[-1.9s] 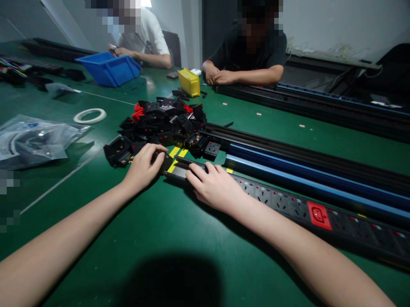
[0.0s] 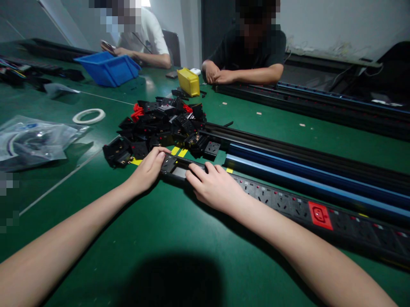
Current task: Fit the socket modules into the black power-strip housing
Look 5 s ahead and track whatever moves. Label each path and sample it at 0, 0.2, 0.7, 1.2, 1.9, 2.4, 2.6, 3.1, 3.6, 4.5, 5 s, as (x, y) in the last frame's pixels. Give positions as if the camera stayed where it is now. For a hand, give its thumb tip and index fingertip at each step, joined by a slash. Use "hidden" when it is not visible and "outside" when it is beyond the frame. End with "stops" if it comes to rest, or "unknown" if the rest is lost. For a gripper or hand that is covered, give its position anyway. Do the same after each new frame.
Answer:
black socket module: (168, 165) (169, 165) (170, 166) (175, 168) (179, 169) (182, 171) stops
left hand: (164, 154)/(171, 153) (167, 155)/(175, 152) (170, 158)/(174, 150) (174, 162)/(178, 150) (175, 164)/(169, 170) (185, 183)/(174, 166) (185, 185)/(178, 164) (184, 186)/(179, 163) (184, 185)/(179, 164) (184, 182)/(179, 163) (183, 181)/(174, 163)
right hand: (197, 185)/(189, 175) (197, 185)/(189, 175) (198, 185)/(188, 167) (198, 184)/(193, 162) stops

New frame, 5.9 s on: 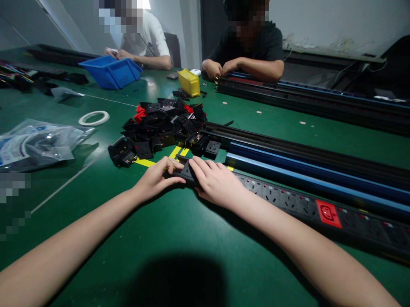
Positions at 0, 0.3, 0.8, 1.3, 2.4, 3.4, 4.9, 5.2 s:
black socket module: (213, 148) (213, 148) (213, 148) (213, 148) (212, 147) (194, 152) hidden hidden
left hand: (184, 181)/(168, 173) (182, 179)/(167, 170) (184, 179)/(179, 164) (184, 179)/(182, 164) (202, 154)/(212, 150) (186, 151)/(195, 150) (141, 137)/(131, 132) (127, 128)/(119, 125)
right hand: (199, 185)/(191, 160) (200, 186)/(183, 167) (198, 191)/(181, 168) (199, 184)/(188, 174) (195, 185)/(199, 180) stops

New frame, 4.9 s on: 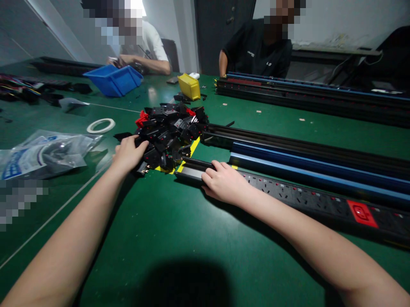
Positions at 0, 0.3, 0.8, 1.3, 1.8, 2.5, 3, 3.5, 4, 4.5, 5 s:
black socket module: hidden hidden hidden hidden hidden hidden (167, 169) (165, 166) (166, 165) (166, 153) (174, 154)
left hand: (147, 141)/(138, 137) (135, 134)/(126, 132) (138, 140)/(135, 138) (164, 147)/(163, 144) (180, 160)/(179, 161) (183, 160)/(191, 154) (171, 161)/(171, 156) (172, 174)/(165, 160) (172, 175)/(167, 162) (174, 159)/(169, 147) (172, 147)/(174, 141)

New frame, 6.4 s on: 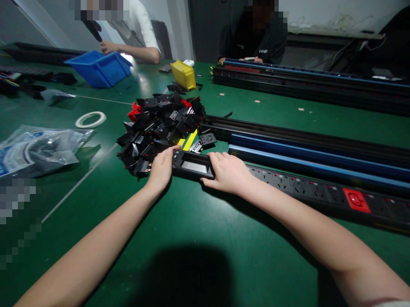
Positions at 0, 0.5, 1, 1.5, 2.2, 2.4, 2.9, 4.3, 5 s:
black socket module: (177, 159) (185, 161) (186, 161) (200, 164) (202, 166) hidden hidden hidden hidden
left hand: (171, 147)/(180, 147) (182, 154)/(185, 150) (186, 156)/(176, 162) (194, 161)/(194, 161) (176, 150)/(179, 152) (177, 150)/(179, 151) (179, 151)/(181, 152) (181, 150)/(190, 148) (183, 152)/(185, 143)
right hand: (203, 178)/(210, 162) (204, 178)/(210, 162) (204, 178)/(209, 162) (203, 177)/(195, 153) (203, 178)/(196, 157) (203, 180)/(193, 166) (203, 178)/(196, 167) (201, 178)/(203, 172) (201, 177)/(203, 172)

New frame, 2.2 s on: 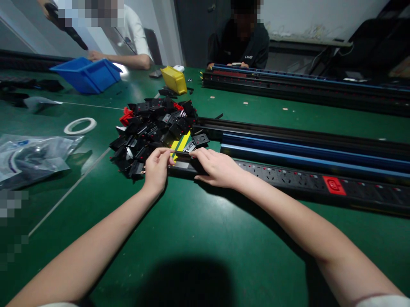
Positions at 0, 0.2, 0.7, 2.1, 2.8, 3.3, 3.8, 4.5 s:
left hand: (170, 151)/(173, 152) (171, 151)/(173, 152) (173, 151)/(175, 153) (175, 150)/(183, 149) (177, 152)/(179, 144) (173, 150)/(177, 145) (171, 150)/(175, 147) (174, 153)/(177, 144)
right hand: (197, 176)/(190, 156) (197, 177)/(187, 164) (197, 176)/(190, 166) (195, 176)/(197, 170) stops

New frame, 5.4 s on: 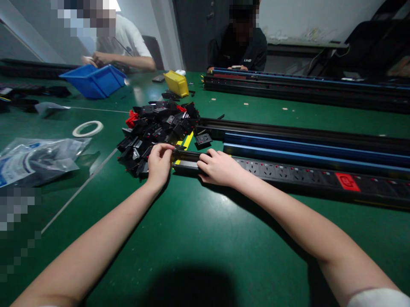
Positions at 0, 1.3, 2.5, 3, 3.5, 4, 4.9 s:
black socket module: (173, 153) (171, 153) (168, 151) (171, 158) (173, 157) (175, 158) (179, 159)
left hand: (170, 150)/(173, 149) (177, 154)/(173, 147) (168, 144)/(167, 142) (166, 147)/(174, 152) (164, 147)/(171, 148) (166, 147)/(176, 148) (180, 152)/(181, 147)
right hand: (200, 174)/(202, 167) (200, 173)/(202, 167) (201, 174)/(202, 168) (201, 173)/(201, 167) (201, 173)/(201, 154) stops

